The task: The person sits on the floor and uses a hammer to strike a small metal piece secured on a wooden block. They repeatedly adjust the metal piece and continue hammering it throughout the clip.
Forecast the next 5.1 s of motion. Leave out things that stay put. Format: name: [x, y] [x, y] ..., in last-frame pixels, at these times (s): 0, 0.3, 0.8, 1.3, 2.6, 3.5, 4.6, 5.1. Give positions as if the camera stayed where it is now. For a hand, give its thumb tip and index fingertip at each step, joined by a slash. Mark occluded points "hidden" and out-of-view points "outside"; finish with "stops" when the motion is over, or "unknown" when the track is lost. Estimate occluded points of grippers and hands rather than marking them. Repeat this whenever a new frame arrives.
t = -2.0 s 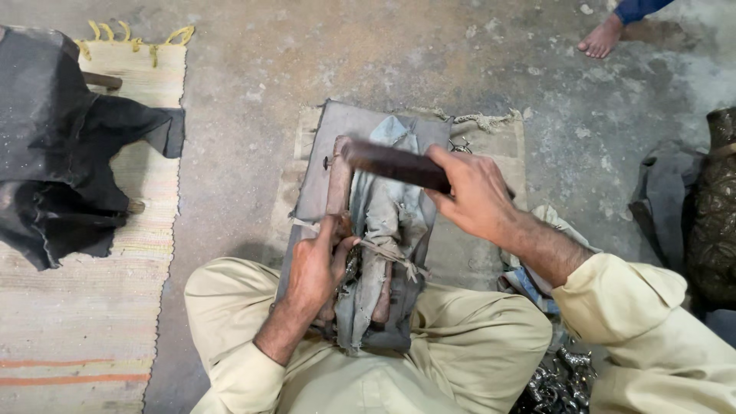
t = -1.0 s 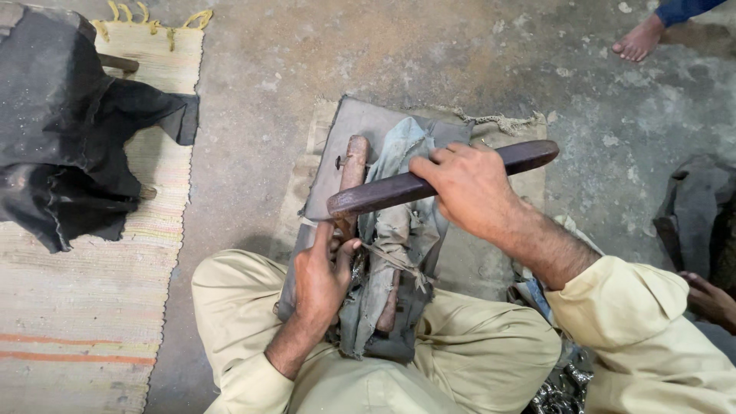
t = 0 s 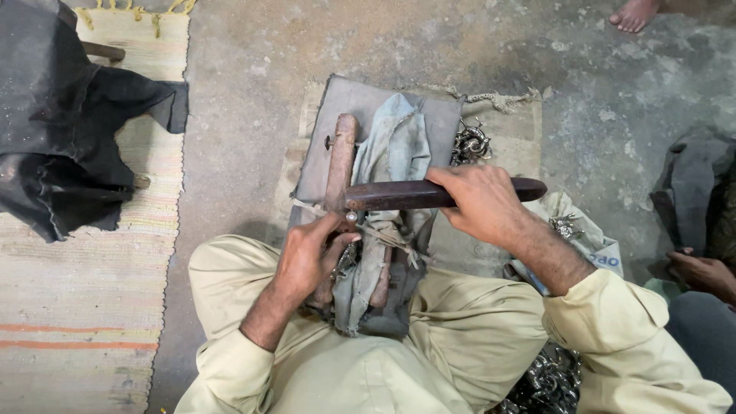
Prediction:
dark wooden mallet stick: [446, 193] [444, 193] [437, 160] [426, 143] [447, 158] [462, 182] [485, 190] [493, 192]
small orange-brown chisel: [350, 222] [345, 224] [337, 206] [338, 195] [345, 205] [368, 207] [389, 220] [402, 222]
left hand: [353, 236]/[348, 222] [351, 234]/[345, 217] [346, 218]/[335, 192] [347, 208]/[333, 179] [352, 215]/[346, 193] [375, 227]/[362, 204] [395, 234]/[385, 209] [407, 237]/[398, 213]
right hand: [447, 206]/[432, 180] [442, 201]/[432, 177] [438, 175]/[431, 146] [429, 159]/[420, 140] [445, 165]/[429, 142] [456, 196]/[447, 173] [477, 201]/[468, 177] [488, 204]/[481, 185]

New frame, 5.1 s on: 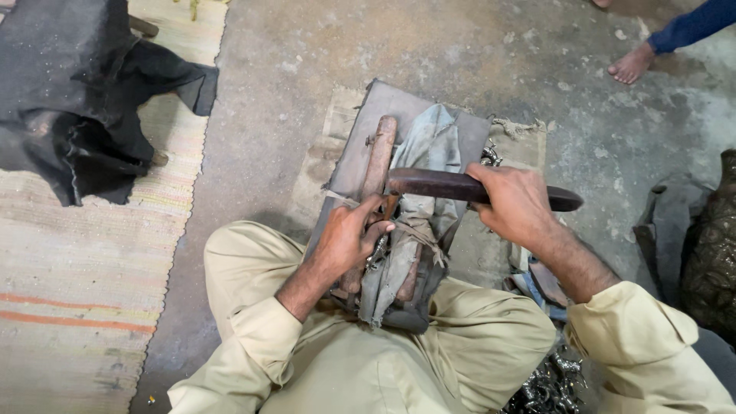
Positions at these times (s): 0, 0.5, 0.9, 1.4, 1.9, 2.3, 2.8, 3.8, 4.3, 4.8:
dark wooden mallet stick: [484, 190] [485, 184] [504, 198] [494, 177] [496, 172] [507, 179] [423, 235] [467, 280] [526, 279] [539, 279]
small orange-brown chisel: [389, 208] [400, 209] [395, 208] [399, 203] [401, 200] [385, 197] [372, 185] [431, 243] [438, 257] [440, 259]
shiny metal animal figurine: [377, 251] [377, 251] [377, 251] [377, 251] [377, 251] [377, 251] [407, 245] [408, 272] stops
left hand: [392, 224]/[386, 199] [403, 227]/[397, 201] [401, 223]/[393, 198] [407, 220]/[393, 198] [407, 217]/[396, 198] [394, 210]/[389, 194] [384, 209]/[382, 188] [428, 259]/[434, 231] [416, 264]/[437, 252] [424, 269]/[439, 255]
right hand: [478, 202]/[473, 181] [495, 207]/[487, 183] [499, 211]/[490, 186] [494, 190]/[476, 165] [487, 177]/[471, 158] [497, 196]/[491, 172] [405, 254]/[426, 243] [445, 289]/[446, 270] [517, 278]/[535, 265] [526, 284]/[536, 265]

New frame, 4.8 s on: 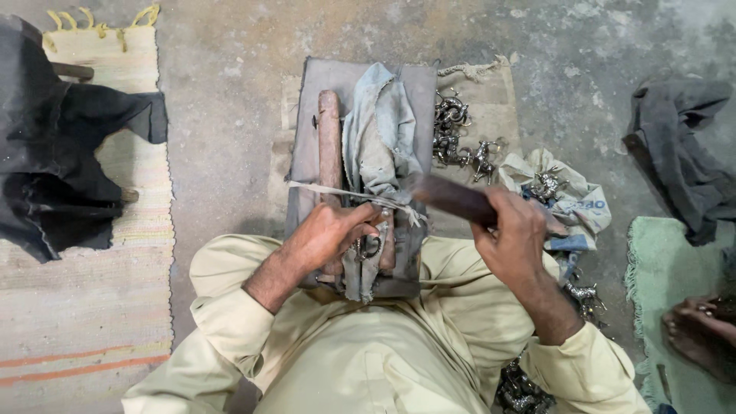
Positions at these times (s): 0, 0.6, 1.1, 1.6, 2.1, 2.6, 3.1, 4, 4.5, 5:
dark wooden mallet stick: [485, 209] [359, 250] [370, 230] [435, 201] [450, 177] [442, 179] [439, 176] [426, 154] [425, 156] [429, 146]
small orange-brown chisel: [379, 216] [284, 191] [273, 191] [355, 182] [359, 181] [352, 181] [343, 181] [328, 175] [326, 183] [336, 154]
shiny metal animal figurine: [367, 243] [345, 216] [334, 230] [337, 216] stops
left hand: [367, 230]/[376, 212] [303, 206]/[292, 191] [289, 208]/[279, 184] [349, 197]/[351, 174] [353, 198]/[352, 177] [342, 196]/[346, 171] [344, 196]/[341, 174] [328, 190]/[326, 167] [321, 195]/[323, 173] [342, 173]/[333, 147]
right hand: [475, 218]/[477, 195] [348, 259]/[359, 246] [351, 253]/[362, 238] [418, 214]/[431, 202] [444, 189]/[447, 166] [438, 185]/[439, 163] [438, 183]/[435, 161] [425, 163]/[414, 139] [422, 167]/[411, 144] [416, 158]/[420, 133]

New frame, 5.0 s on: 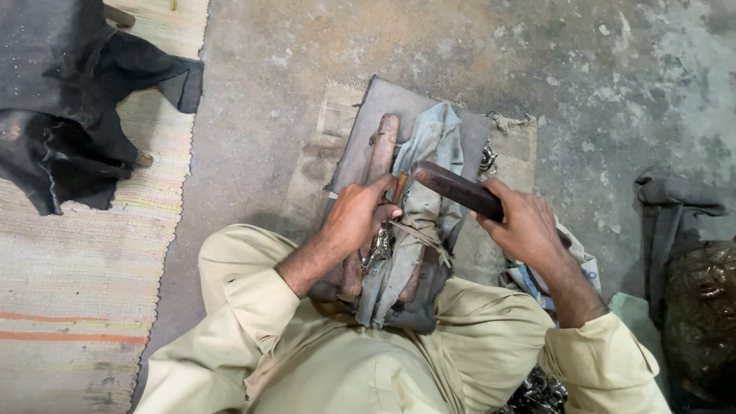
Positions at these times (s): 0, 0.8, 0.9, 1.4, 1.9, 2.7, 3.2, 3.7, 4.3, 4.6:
dark wooden mallet stick: [491, 206] [503, 162] [498, 167] [499, 185] [491, 199] [484, 199] [486, 192] [492, 184] [505, 183] [487, 222]
small orange-brown chisel: [398, 191] [408, 193] [407, 195] [401, 201] [391, 214] [378, 212] [394, 203] [395, 203] [389, 207] [403, 221]
left hand: [399, 211]/[396, 183] [409, 216]/[406, 188] [410, 213]/[405, 187] [399, 220]/[397, 196] [372, 226]/[392, 204] [379, 223]/[383, 203] [387, 216]/[393, 189] [393, 219]/[397, 194] [385, 221]/[393, 194] [402, 236]/[406, 208]
right hand: [474, 214]/[484, 190] [491, 184]/[500, 164] [488, 183]/[501, 164] [494, 197]/[488, 171] [490, 211]/[481, 181] [485, 210]/[479, 184] [481, 204]/[476, 177] [487, 193]/[481, 170] [484, 195]/[499, 181] [470, 235]/[483, 218]

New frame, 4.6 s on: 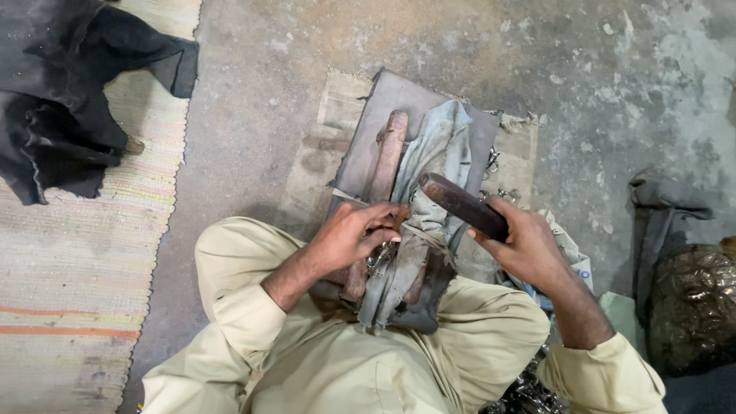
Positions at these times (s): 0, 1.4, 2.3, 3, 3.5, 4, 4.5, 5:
dark wooden mallet stick: [489, 222] [533, 221] [529, 254] [520, 253] [517, 250] [518, 253] [504, 259] [486, 293]
small orange-brown chisel: [398, 219] [416, 235] [415, 245] [411, 250] [409, 240] [407, 242] [404, 249] [424, 258]
left hand: [397, 235]/[402, 205] [416, 253]/[418, 224] [410, 262]/[416, 234] [405, 262]/[413, 238] [404, 257]/[409, 227] [403, 259]/[410, 232] [401, 259]/[406, 235] [414, 271]/[427, 248]
right hand: [469, 236]/[484, 218] [513, 238]/[514, 211] [511, 261]/[507, 231] [509, 256]/[503, 229] [509, 254]/[508, 227] [507, 255]/[505, 231] [496, 265]/[494, 242] [467, 301]/[478, 281]

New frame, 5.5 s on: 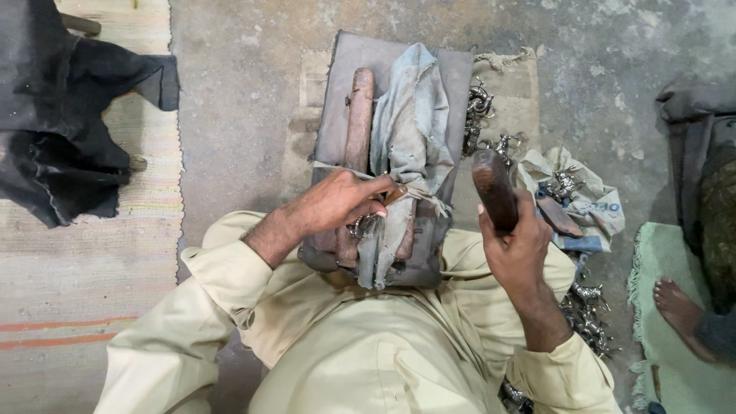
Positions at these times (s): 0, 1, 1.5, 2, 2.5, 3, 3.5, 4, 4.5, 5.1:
dark wooden mallet stick: [501, 207] [495, 246] [506, 252] [471, 282] [439, 310] stops
small orange-brown chisel: [393, 197] [397, 220] [348, 162] [294, 135] [251, 113] [326, 166] [354, 171] [340, 185] [334, 180] hidden
shiny metal animal figurine: [366, 225] [366, 225] [366, 225] [366, 225] [384, 193] [383, 196] [385, 207] [369, 215] [363, 215] [363, 203]
thin cloth strap: [362, 176] [362, 176] [362, 176] [368, 174] [329, 149] [363, 165] [378, 174] [377, 189] [370, 185] [350, 177]
left hand: [384, 212]/[392, 191] [370, 221]/[393, 213] [352, 173]/[353, 162] [338, 152]/[348, 144] [264, 100]/[266, 100] [334, 177]/[337, 156] [353, 177]/[353, 164] [356, 197]/[346, 179] [352, 191]/[343, 174] [287, 181]/[290, 175]
right hand: [483, 215]/[498, 194] [480, 242]/[495, 229] [480, 254]/[490, 241] [371, 245]/[378, 220] [399, 210]/[396, 208] [407, 209]/[413, 205] [404, 206]/[402, 203] [361, 247]/[370, 231] [384, 218]/[400, 190] [386, 205]/[398, 182]

